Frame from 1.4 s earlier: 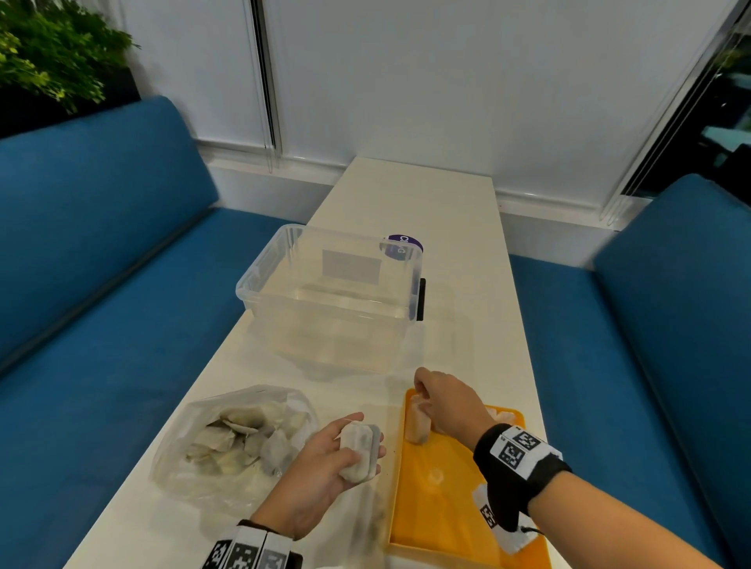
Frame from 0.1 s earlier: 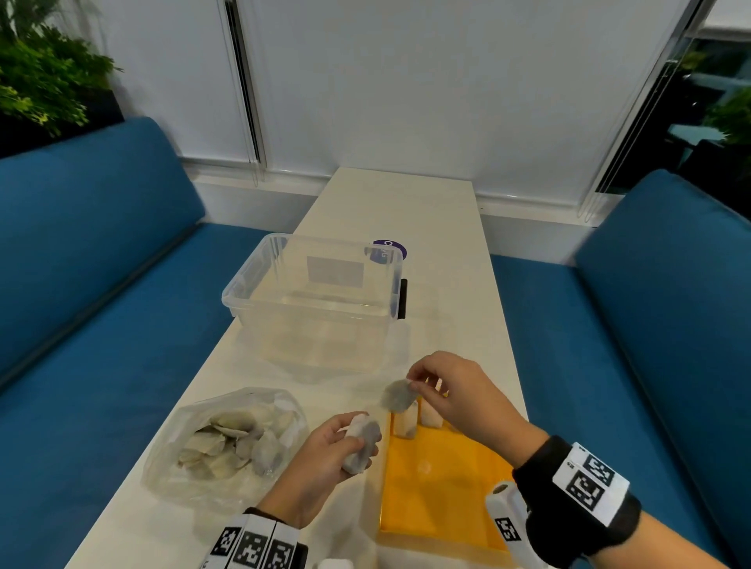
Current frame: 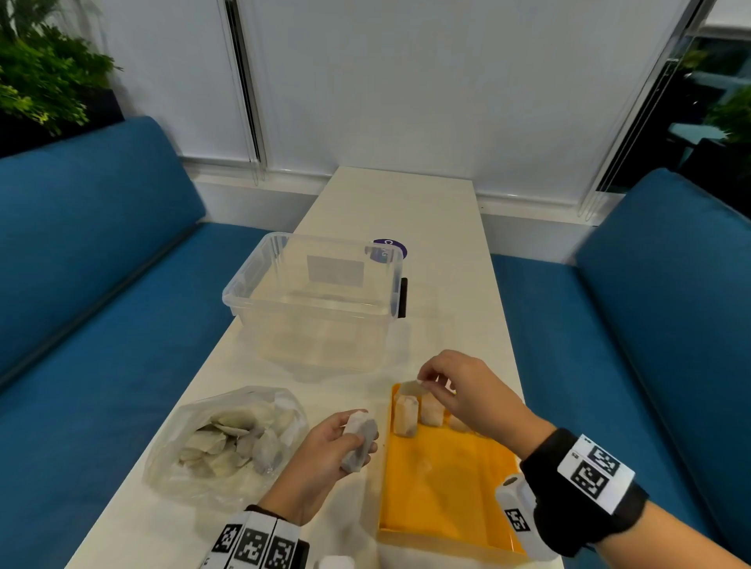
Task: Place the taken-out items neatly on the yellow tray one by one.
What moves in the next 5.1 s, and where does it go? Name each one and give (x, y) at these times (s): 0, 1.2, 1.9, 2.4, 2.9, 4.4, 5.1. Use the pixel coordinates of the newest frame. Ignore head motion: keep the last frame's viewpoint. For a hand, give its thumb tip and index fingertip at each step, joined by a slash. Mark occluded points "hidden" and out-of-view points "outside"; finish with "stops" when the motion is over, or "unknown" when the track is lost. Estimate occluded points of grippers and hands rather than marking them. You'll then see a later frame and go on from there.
clear plastic bag of tea bags: (225, 446) (225, 446) (225, 446) (225, 446) (245, 445) (237, 450) (254, 450)
pale tea bag: (412, 389) (430, 420) stops
pale tea bag: (359, 442) (368, 436) (385, 431) (451, 406) (463, 429) (454, 424) (454, 424)
left hand: (363, 434)/(370, 414) (368, 434)/(375, 420) (378, 426)/(380, 418) (361, 435)/(373, 435) (241, 436)/(254, 435) (290, 453)/(302, 436) (247, 433)/(249, 424)
right hand: (420, 377)/(412, 372) (400, 395)/(406, 397) (388, 409)/(376, 406) (452, 386)/(441, 386) (462, 406)/(458, 414) (326, 481)/(308, 474) (311, 446)/(291, 437)

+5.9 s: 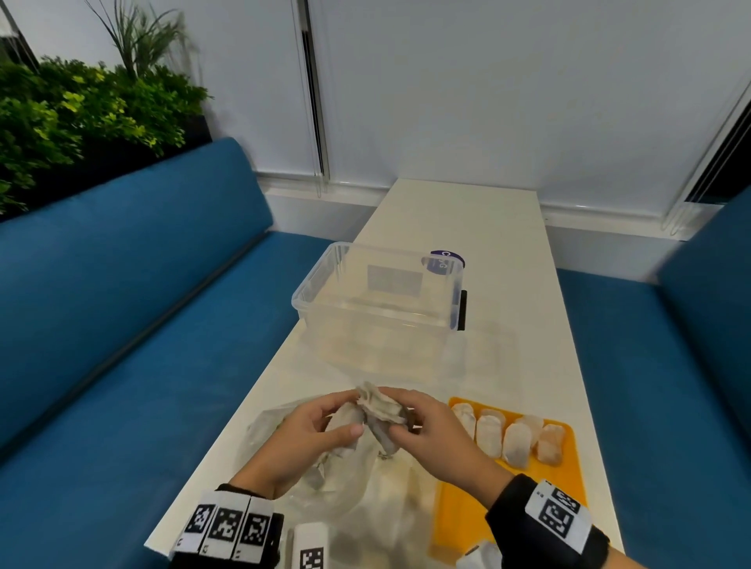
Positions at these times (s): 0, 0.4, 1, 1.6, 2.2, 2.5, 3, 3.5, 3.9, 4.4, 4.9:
bunch of tea bags: (370, 417) (389, 398) (377, 414) (400, 435) (395, 430) (390, 432) (387, 429) (395, 440) (395, 438) (402, 445) (413, 443)
pale tea bag: hidden hidden hidden hidden hidden (421, 424) (428, 420) (535, 417) (546, 441) (554, 460) (553, 465)
left hand: (368, 430)/(366, 391) (374, 408)/(398, 398) (361, 381)/(403, 379) (417, 426)/(423, 412) (411, 423)/(419, 407) (405, 413)/(416, 403) (401, 405)/(411, 398) (411, 421)/(411, 414) (411, 420)/(411, 413) (411, 425)/(425, 422) (425, 435)/(439, 427)
right hand: (381, 423)/(363, 388) (393, 397)/(390, 376) (376, 409)/(390, 374) (395, 409)/(397, 398) (415, 402)/(418, 398) (424, 400)/(418, 388) (432, 400)/(432, 392) (529, 396)/(522, 393) (551, 422)/(544, 420) (552, 435)/(548, 435) (530, 411)/(526, 406)

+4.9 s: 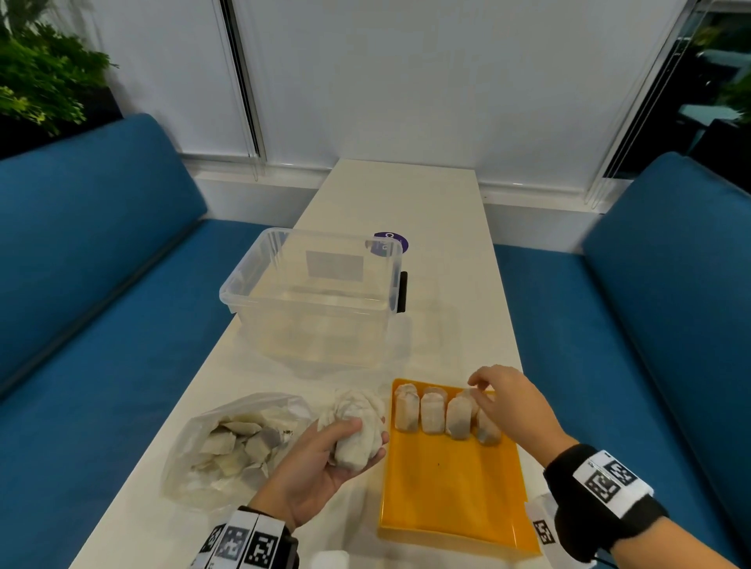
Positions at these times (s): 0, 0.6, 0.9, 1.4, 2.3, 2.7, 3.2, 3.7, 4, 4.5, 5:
bunch of tea bags: (353, 431) (351, 430) (351, 432) (333, 432) (330, 433) (344, 428) (354, 431) (342, 426) (340, 420) (339, 420) (335, 425)
pale tea bag: hidden hidden hidden (403, 402) (402, 424) (403, 430) stops
pale tea bag: hidden hidden hidden hidden hidden hidden hidden (367, 441) (378, 426) (384, 400) (433, 421)
left hand: (364, 422)/(379, 411) (373, 426)/(377, 405) (368, 416)/(374, 401) (347, 417)/(347, 407) (339, 414)/(342, 410) (351, 419)/(361, 411) (354, 401)/(370, 402) (362, 410)/(361, 396) (363, 404)/(362, 393) (367, 406)/(360, 399) (344, 415)/(345, 401)
right hand: (467, 384)/(465, 379) (373, 412)/(375, 411) (368, 417)/(369, 410) (406, 382)/(401, 379) (407, 403)/(402, 403) (374, 384)/(367, 384) (363, 404)/(356, 391) (363, 408)/(363, 392) (377, 392)/(371, 388) (392, 370)/(385, 368) (433, 396)/(428, 396)

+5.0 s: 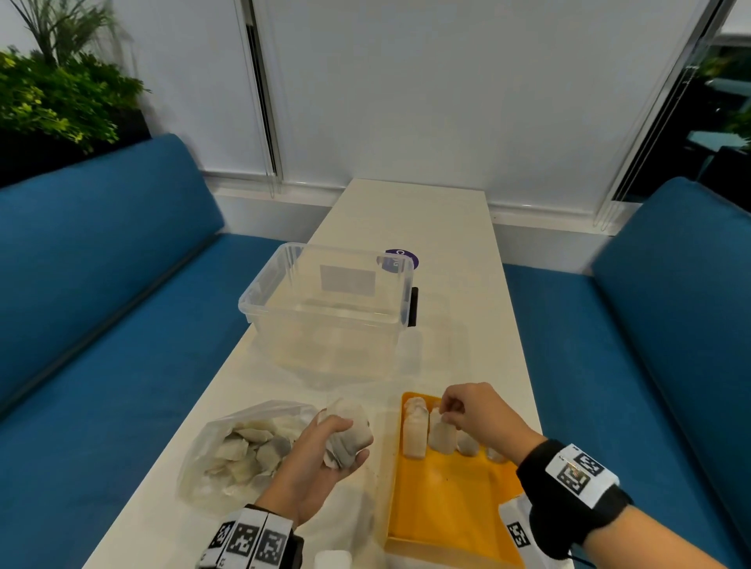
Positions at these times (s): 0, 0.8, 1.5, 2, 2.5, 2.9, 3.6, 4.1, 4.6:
bunch of tea bags: (346, 434) (356, 435) (350, 444) (344, 439) (341, 443) (351, 439) (367, 439) (373, 435) (369, 443)
pale tea bag: hidden hidden (385, 438) (382, 430) (424, 406) (469, 438) (469, 452) stops
left hand: (356, 424)/(356, 411) (376, 427)/(372, 418) (371, 417)/(383, 416) (382, 441)/(374, 420) (358, 422)/(360, 420) (366, 434)/(369, 420) (385, 436)/(384, 422) (411, 446)/(401, 430) (395, 430)/(400, 426)
right hand: (442, 409)/(437, 410) (409, 392)/(405, 392) (381, 415)/(391, 407) (386, 407)/(385, 404) (431, 391)/(426, 389) (471, 424)/(466, 425) (423, 400)/(417, 401) (390, 425)/(394, 406) (414, 422)/(408, 402)

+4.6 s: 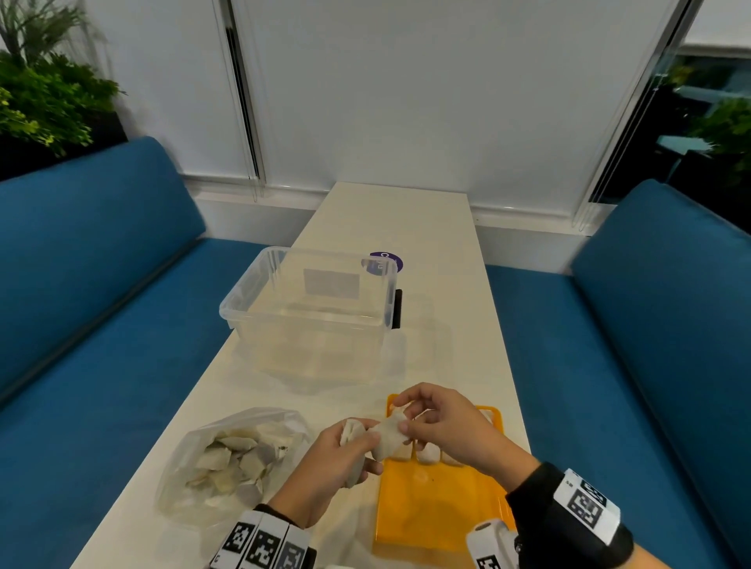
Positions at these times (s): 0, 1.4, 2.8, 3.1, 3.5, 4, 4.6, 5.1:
bunch of tea bags: (353, 447) (332, 440) (329, 436) (322, 446) (328, 446) (333, 445) (351, 444) (353, 433)
pale tea bag: (390, 434) (483, 455) stops
pale tea bag: hidden hidden (374, 407) (405, 416) (401, 454) stops
left hand: (379, 432)/(385, 428) (347, 436)/(355, 422) (355, 419)/(357, 424) (334, 430)/(334, 418) (330, 435)/(343, 426) (340, 436)/(349, 431) (367, 445)/(363, 430) (361, 431)/(362, 414)
right hand: (398, 424)/(392, 404) (449, 414)/(441, 395) (388, 392)/(380, 387) (414, 395)/(400, 392) (403, 436)/(396, 437) (400, 428)/(399, 423) (353, 436)/(333, 419) (374, 416)/(371, 408)

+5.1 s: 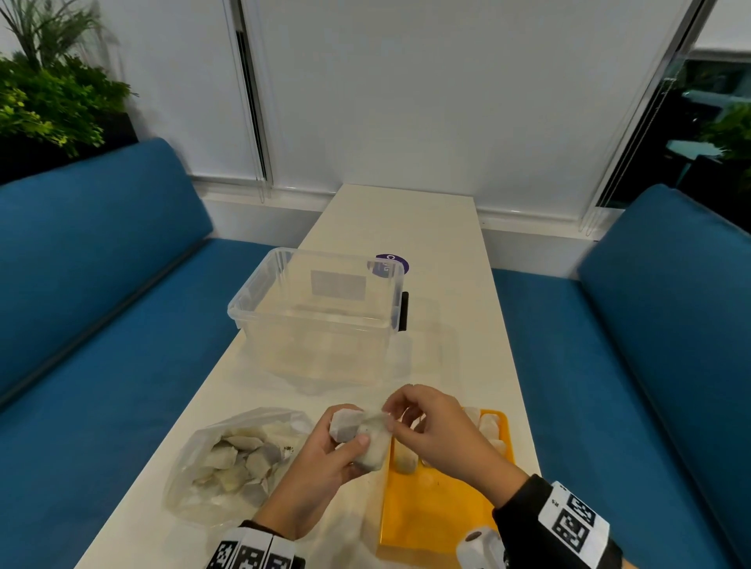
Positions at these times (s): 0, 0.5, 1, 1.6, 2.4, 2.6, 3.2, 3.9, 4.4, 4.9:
clear plastic bag of tea bags: (235, 463) (235, 463) (235, 463) (235, 463) (235, 463) (235, 463) (235, 463) (251, 470) (249, 454) (254, 451)
pale tea bag: hidden (380, 441) (433, 446) (433, 453) stops
pale tea bag: hidden hidden (350, 448) (354, 454) (377, 431) (394, 432) (462, 456) (458, 454) stops
left hand: (368, 432)/(369, 415) (373, 436)/(364, 432) (365, 448)/(358, 439) (360, 441)/(367, 430) (371, 442)/(377, 432) (364, 449)/(374, 430) (296, 443)/(311, 444) (241, 484)/(254, 469) (260, 503)/(261, 434) (247, 461)/(259, 418)
right hand: (382, 418)/(378, 410) (387, 416)/(383, 412) (437, 429)/(435, 431) (431, 433)/(429, 429) (386, 413)/(383, 403) (394, 412)/(389, 402) (462, 432)/(456, 432) (424, 438)/(419, 427) (307, 515)/(288, 499) (325, 531)/(315, 521)

